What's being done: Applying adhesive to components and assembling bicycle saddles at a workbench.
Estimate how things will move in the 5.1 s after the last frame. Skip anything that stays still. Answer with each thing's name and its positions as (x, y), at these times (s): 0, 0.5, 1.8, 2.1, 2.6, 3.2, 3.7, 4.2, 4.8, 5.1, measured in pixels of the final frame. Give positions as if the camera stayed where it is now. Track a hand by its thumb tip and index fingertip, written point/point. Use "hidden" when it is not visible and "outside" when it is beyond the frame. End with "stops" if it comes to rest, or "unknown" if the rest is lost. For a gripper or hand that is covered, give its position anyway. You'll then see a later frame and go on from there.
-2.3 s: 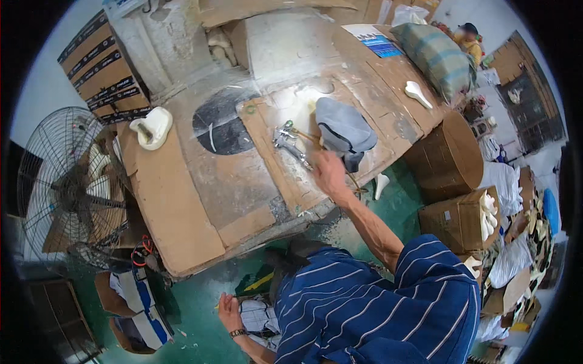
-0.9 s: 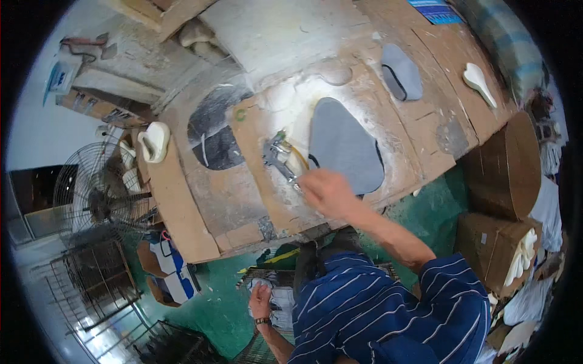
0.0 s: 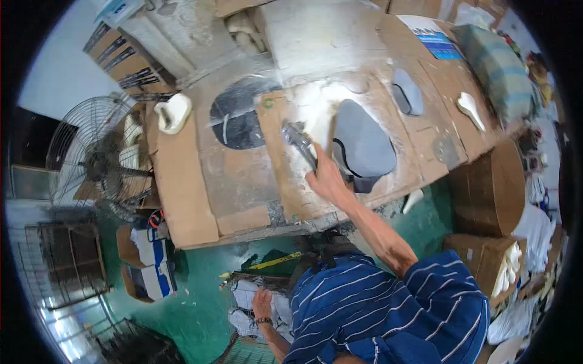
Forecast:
metal spray gun with green collar: (301, 144) (415, 241) (492, 252) (496, 243) (484, 247) (416, 340) (421, 358) (478, 300) (504, 236) (501, 226)
left hand: (270, 293)/(261, 287) (276, 253)/(270, 242) (362, 184)/(352, 136) (346, 212)/(331, 184) (297, 270)/(288, 262) (286, 260)/(279, 249) (290, 259)/(285, 248) (315, 253)/(307, 242) (364, 214)/(374, 202) (378, 188)/(385, 184)
right hand: (314, 171)/(319, 142) (412, 249)/(416, 228) (491, 265)/(495, 231) (496, 264)/(498, 226) (483, 266)/(489, 223) (412, 345)/(424, 316) outside/(432, 339) (476, 308)/(489, 275) (504, 247)/(506, 215) (501, 237)/(503, 206)

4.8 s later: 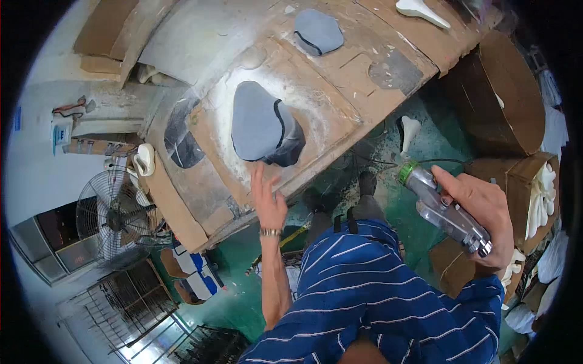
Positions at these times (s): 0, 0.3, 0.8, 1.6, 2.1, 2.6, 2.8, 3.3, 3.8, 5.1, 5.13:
metal spray gun with green collar: (445, 209) (411, 198) (313, 225) (345, 228) (365, 228) (356, 263) (377, 224) (417, 213) (451, 212) (455, 165) (458, 164)
gray saddle cover with black trim: (257, 121) (257, 120) (248, 123) (247, 127) (247, 127) (247, 127) (247, 127) (247, 127) (253, 120) (346, 24) (346, 22)
left hand: (275, 194)/(278, 179) (288, 160)/(293, 153) (288, 171)/(292, 161) (279, 233)/(282, 224) (278, 226)/(279, 216) (275, 221)/(275, 212) (274, 217)/(274, 208) (252, 161)/(240, 149) (242, 152)/(239, 149) (352, 49)/(339, 38) (350, 57)/(337, 43)
right hand: (444, 234)/(438, 168) (417, 222)/(397, 158) (333, 257)/(287, 179) (361, 264)/(329, 182) (366, 266)/(356, 179) (361, 300)/(338, 208) (382, 250)/(362, 177) (423, 231)/(395, 168) (453, 228)/(433, 173) (460, 190)/(455, 138) (463, 190)/(456, 138)

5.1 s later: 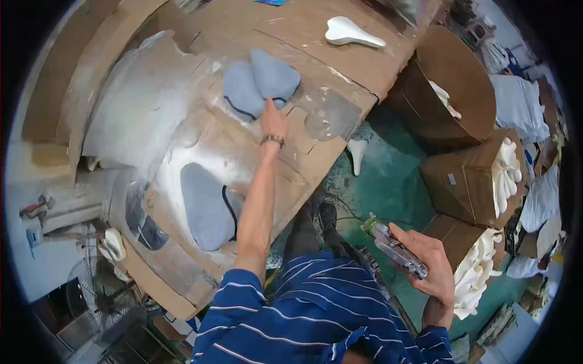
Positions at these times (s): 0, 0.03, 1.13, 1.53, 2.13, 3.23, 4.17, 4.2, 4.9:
metal spray gun with green collar: (394, 248) (396, 249) (298, 341) outside outside (355, 344) (312, 348) (311, 347) (302, 354)
gray saddle cover with black trim: (207, 207) (207, 207) (201, 217) (201, 220) (201, 220) (209, 211) (198, 228) stops
left hand: (284, 107)/(270, 95) (283, 118)/(268, 104) (241, 229)/(202, 219) (242, 278)/(233, 266) (224, 282)/(218, 273) (206, 224)/(197, 214) (244, 290)/(237, 281) (245, 291)/(240, 281) (250, 286)/(246, 276)
right hand: (401, 265)/(393, 224) (402, 269)/(393, 227) (305, 353)/(286, 323) outside/(211, 360) outside (359, 348)/(347, 328) (323, 344)/(287, 325) (323, 346)/(286, 329) (318, 358)/(281, 337)

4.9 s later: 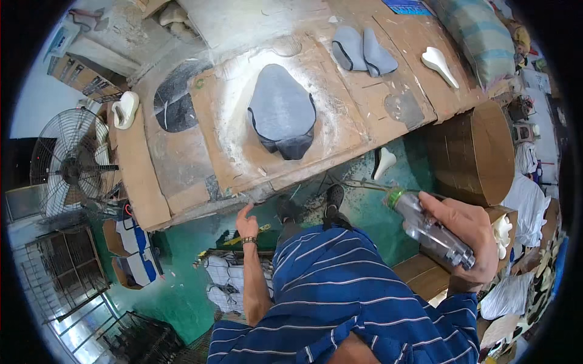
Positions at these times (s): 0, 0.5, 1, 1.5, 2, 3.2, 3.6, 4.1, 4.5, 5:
metal spray gun with green collar: (428, 227) (449, 236) (461, 230) (462, 213) (452, 217) (446, 186) (364, 219) (245, 306) (295, 336) (391, 297)
gray saddle cover with black trim: (281, 104) (281, 104) (287, 103) (310, 84) (402, 15) (399, 56) stops
left hand: (251, 218)/(252, 205) (248, 196)/(248, 182) (267, 134)/(260, 121) (271, 68)/(269, 59) (390, 12)/(390, 4) (265, 242)/(268, 242) (260, 233)/(262, 230) (256, 234)/(259, 233) (243, 194)/(242, 190) (266, 117)/(263, 105)
right hand: (433, 244)/(428, 186) (444, 274)/(449, 207) (466, 264)/(459, 201) (459, 230)/(464, 190) (450, 236)/(457, 202) (441, 217)/(439, 156) (371, 246)/(358, 167) (260, 315)/(224, 268) (304, 341)/(289, 305) (388, 305)/(399, 262)

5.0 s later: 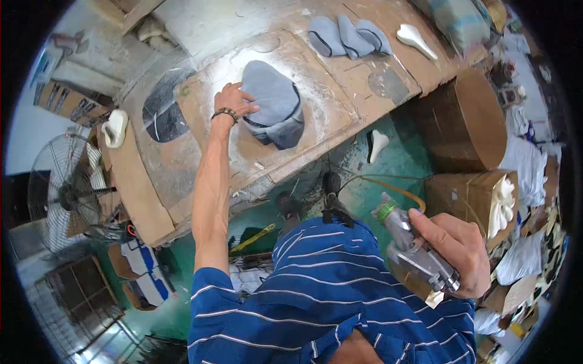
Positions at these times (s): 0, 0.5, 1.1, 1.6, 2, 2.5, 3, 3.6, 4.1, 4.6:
metal spray gun with green collar: (415, 249) (440, 211) (442, 136) (436, 138) (446, 151) (459, 145) (459, 149) (469, 179) (475, 172) (479, 170)
gray saddle cover with black trim: (269, 94) (267, 96) (269, 93) (269, 93) (269, 93) (269, 93) (269, 93) (274, 87) (353, 23) (380, 85)
left hand: (255, 110)/(251, 100) (250, 116)/(245, 103) (226, 136)/(218, 126) (240, 199)/(237, 196) (243, 187)/(238, 183) (239, 173)/(235, 168) (248, 128)/(239, 117) (253, 99)/(249, 94) (340, 21)/(338, 14) (376, 112)/(372, 100)
right hand: (413, 261)/(415, 207) (438, 230)/(436, 178) (449, 160)/(433, 106) (437, 161)/(423, 108) (445, 173)/(438, 120) (461, 175)/(450, 117) (458, 169)/(445, 125) (467, 189)/(461, 150) (477, 193)/(476, 153) (477, 184)/(477, 149)

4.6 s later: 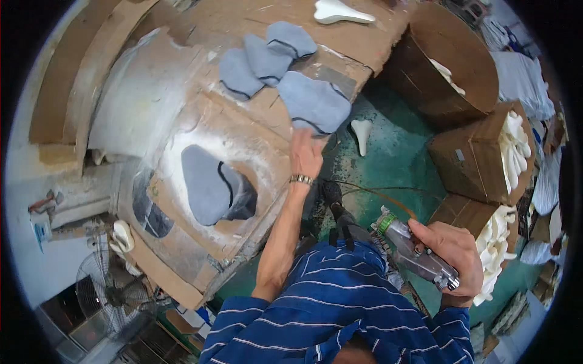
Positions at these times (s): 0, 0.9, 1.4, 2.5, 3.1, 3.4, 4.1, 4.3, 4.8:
metal spray gun with green collar: (417, 251) (237, 310) outside (320, 349) (353, 273) (321, 273) (293, 322) (297, 315) (351, 298)
left hand: (316, 143)/(307, 130) (284, 276)/(287, 276) (274, 270)/(275, 267) (206, 211)/(198, 203) (207, 216)/(199, 207) (200, 220)/(188, 211) (223, 259)/(215, 253) (216, 254)/(209, 248) (211, 218)/(201, 211)
right hand: (416, 267)/(414, 219) (248, 329)/(220, 276) outside/(181, 348) (332, 353)/(302, 331) (362, 284)/(333, 242) (331, 295)/(297, 241) (305, 334)/(269, 291) (310, 310)/(265, 285) (360, 301)/(322, 271)

